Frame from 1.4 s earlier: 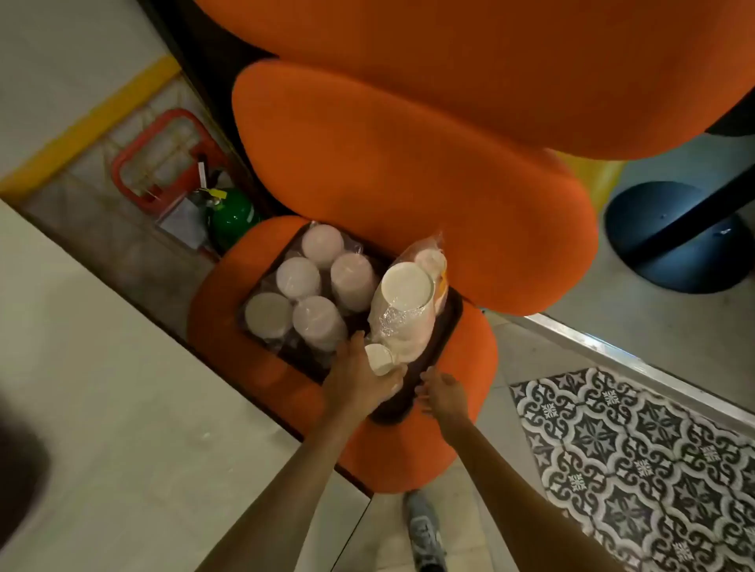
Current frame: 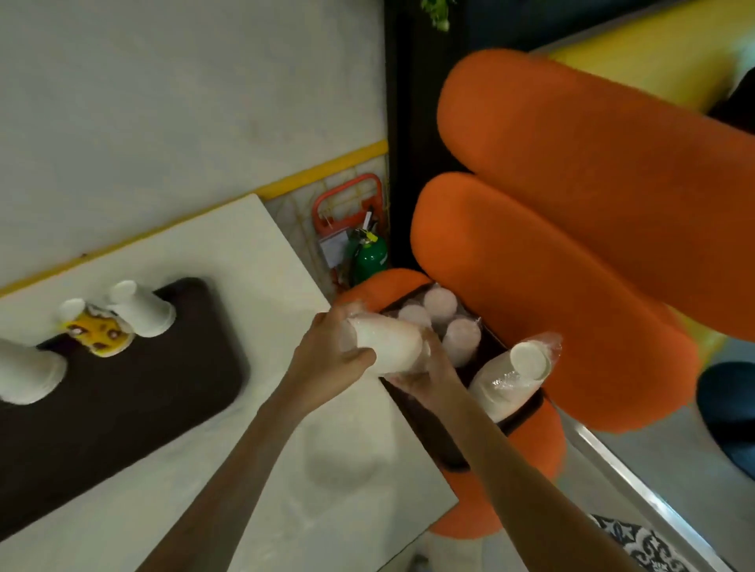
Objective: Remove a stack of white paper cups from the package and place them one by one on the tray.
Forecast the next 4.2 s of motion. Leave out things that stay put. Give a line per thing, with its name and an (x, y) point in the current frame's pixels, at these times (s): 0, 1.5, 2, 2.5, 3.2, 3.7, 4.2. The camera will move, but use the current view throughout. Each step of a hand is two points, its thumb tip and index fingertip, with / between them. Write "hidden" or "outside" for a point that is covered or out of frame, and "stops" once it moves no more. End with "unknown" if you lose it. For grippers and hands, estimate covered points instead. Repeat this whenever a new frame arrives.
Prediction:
stack of white paper cups: (385, 344) (57, 378) (50, 376) (73, 371) (63, 373) (71, 365) (57, 375)
clear plastic cup sleeve: (373, 340) (62, 412) (57, 406) (80, 397) (66, 383) (74, 373) (58, 375)
left hand: (373, 345)/(358, 301) (12, 377)/(67, 358) outside/(30, 348) (35, 384)/(61, 361) outside/(5, 369) (14, 375)/(56, 352) outside
right hand: (412, 324)/(408, 334) (93, 337)/(75, 343) (96, 324)/(82, 331) (90, 332)/(98, 341) (115, 324)/(95, 321) unknown

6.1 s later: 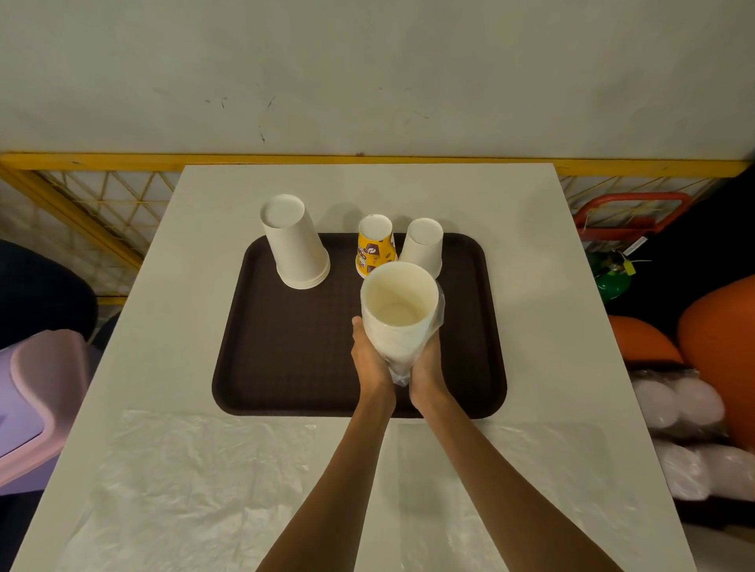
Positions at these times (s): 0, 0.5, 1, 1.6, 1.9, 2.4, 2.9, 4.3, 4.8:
stack of white paper cups: hidden (410, 258) (461, 249) (422, 154) (459, 171) (409, 221) (364, 247) (341, 377) (315, 389)
clear plastic cup sleeve: hidden (412, 338) (439, 386) (399, 424) (406, 431) (387, 423) (376, 436) (313, 493) (292, 513)
white paper cup: hidden hidden hidden hidden hidden hidden hidden (362, 235) (338, 220)

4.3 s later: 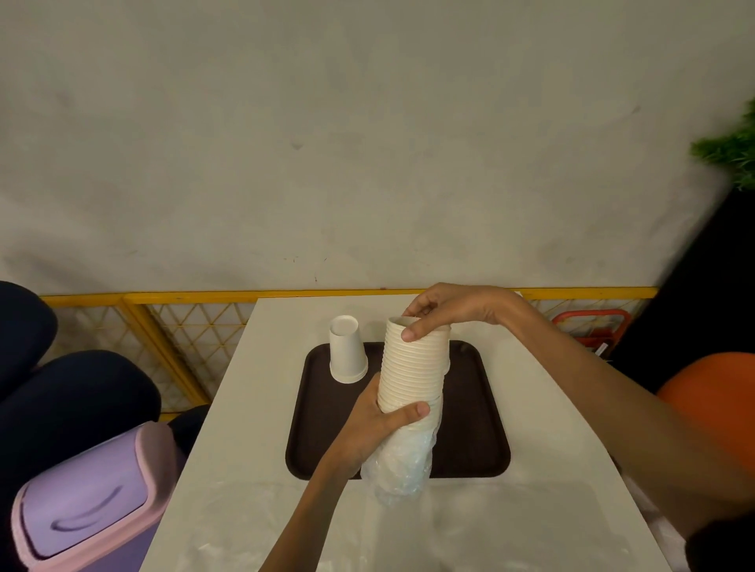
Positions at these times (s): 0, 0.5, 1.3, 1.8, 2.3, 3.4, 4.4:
stack of white paper cups: (412, 395) (402, 398) (426, 377) (415, 380) (407, 376) (424, 399) (419, 403)
clear plastic cup sleeve: (401, 458) (394, 464) (425, 437) (416, 422) (390, 408) (378, 421) (374, 426)
white paper cup: (418, 328) (408, 321) (461, 296) (470, 312) (435, 336) (453, 349) (453, 349)
left hand: (436, 411)/(410, 371) (424, 416)/(401, 367) (454, 375)/(422, 349) (447, 377)/(404, 360) (427, 372)/(399, 359) (448, 396)/(414, 374) (444, 404)/(409, 376)
right hand: (398, 333)/(396, 328) (381, 324)/(393, 317) (476, 299)/(461, 299) (457, 322)/(475, 309) (424, 346)/(446, 322) (407, 349)/(408, 350) (401, 354)/(406, 350)

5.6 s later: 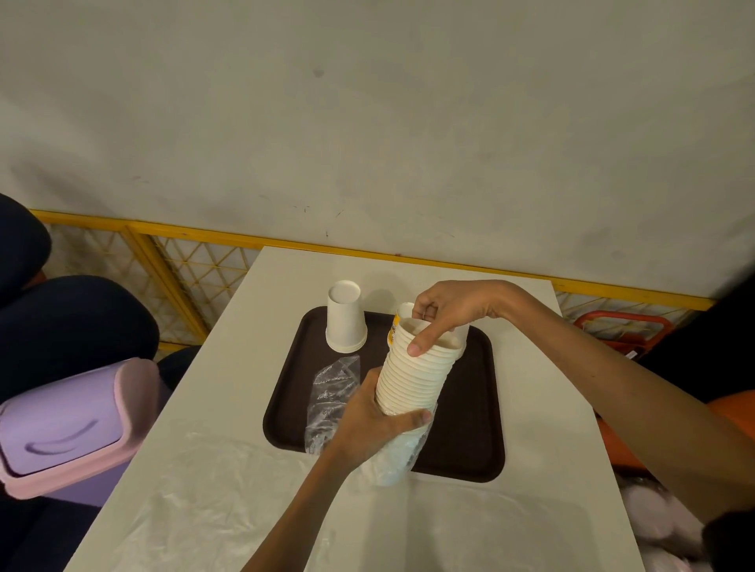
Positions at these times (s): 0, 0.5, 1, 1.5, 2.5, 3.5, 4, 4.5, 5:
stack of white paper cups: (409, 395) (404, 397) (407, 396) (410, 408) (420, 405) (425, 404) (401, 401) (402, 368) (402, 367)
clear plastic cup sleeve: (337, 413) (323, 410) (325, 410) (384, 465) (394, 465) (397, 459) (386, 456) (381, 413) (368, 392)
white paper cup: (428, 339) (434, 345) (438, 343) (437, 340) (447, 339) (464, 334) (463, 309) (495, 272) (463, 308)
left hand: (429, 411)/(398, 365) (422, 420)/(393, 365) (423, 419)/(393, 363) (433, 426)/(412, 377) (444, 418)/(425, 370) (451, 420)/(433, 370) (430, 400)/(405, 359) (427, 367)/(398, 336) (430, 368)/(396, 339)
right hand: (404, 344)/(409, 327) (411, 356)/(410, 332) (404, 340)/(416, 332) (405, 317)/(417, 343) (432, 348)/(425, 334) (437, 323)/(442, 336) (475, 306)/(466, 294) (472, 290)/(494, 273) (442, 325)/(476, 302)

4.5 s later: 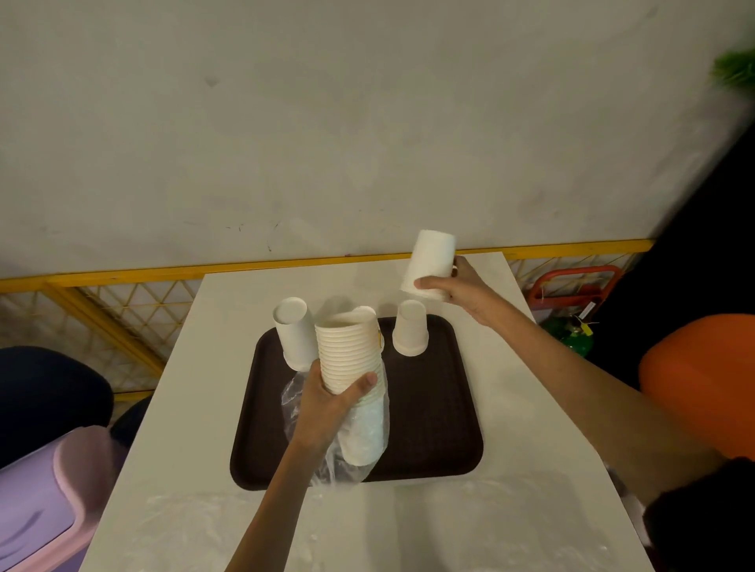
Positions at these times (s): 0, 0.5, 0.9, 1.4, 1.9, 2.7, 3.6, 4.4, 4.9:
stack of white paper cups: (355, 383) (358, 380) (365, 381) (378, 394) (382, 398) (375, 411) (362, 389) (383, 392) (389, 406)
clear plastic cup sleeve: (340, 436) (325, 415) (318, 410) (325, 419) (326, 423) (323, 427) (319, 410) (329, 415) (329, 429)
white paper cup: (429, 264) (413, 302) (411, 323) (411, 323) (411, 323) (411, 323) (411, 323) hidden hidden
white paper cup: hidden hidden hidden (372, 330) (376, 334) (380, 312) (426, 280) (412, 318) (412, 318)
left hand: (378, 377)/(347, 349) (385, 376)/(348, 351) (386, 379)/(356, 352) (395, 387)/(375, 360) (400, 394)/(378, 362) (401, 397)/(372, 368) (380, 379)/(355, 355) (407, 376)/(376, 357) (411, 394)/(384, 365)
right hand: (414, 285)/(436, 262) (398, 323)/(428, 291) (409, 289)/(433, 265) (355, 343)/(354, 335) (363, 349)/(368, 347) (376, 288)/(379, 284) (409, 303)/(435, 275) (381, 291)/(388, 278) (370, 354)/(377, 352)

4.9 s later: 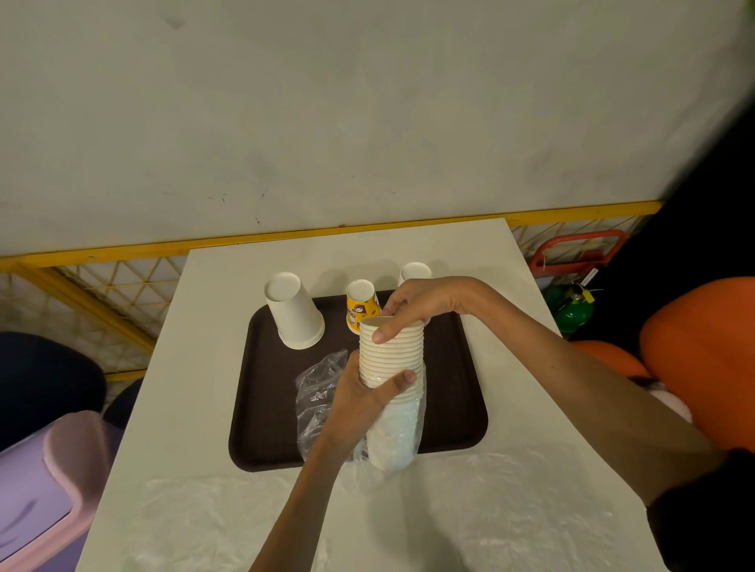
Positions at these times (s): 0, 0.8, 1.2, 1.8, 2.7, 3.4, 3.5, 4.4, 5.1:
stack of white paper cups: (393, 387) (386, 404) (380, 379) (375, 366) (388, 367) (402, 383) (403, 384) (385, 367) (379, 371)
clear plastic cup sleeve: (330, 413) (325, 420) (357, 419) (333, 394) (338, 395) (344, 411) (344, 411) (358, 412) (344, 404)
white paper cup: (392, 326) (396, 317) (411, 285) (429, 243) (412, 282) stops
white paper cup: hidden hidden hidden hidden hidden (405, 321) (406, 322) (417, 284) (419, 256)
left hand: (417, 375)/(386, 342) (410, 384)/(381, 350) (400, 356)/(371, 328) (394, 350)/(363, 329) (408, 344)/(387, 327) (425, 357)/(402, 329) (425, 359)/(404, 328) (403, 329)/(373, 319) (401, 342)/(378, 327)
right hand: (371, 333)/(378, 329) (381, 288)/(380, 281) (419, 304)/(412, 289) (409, 274)/(442, 243) (369, 282)/(373, 272) (385, 325)/(391, 327) (384, 323)/(394, 327) (429, 292)/(412, 287) (403, 277)/(435, 244)

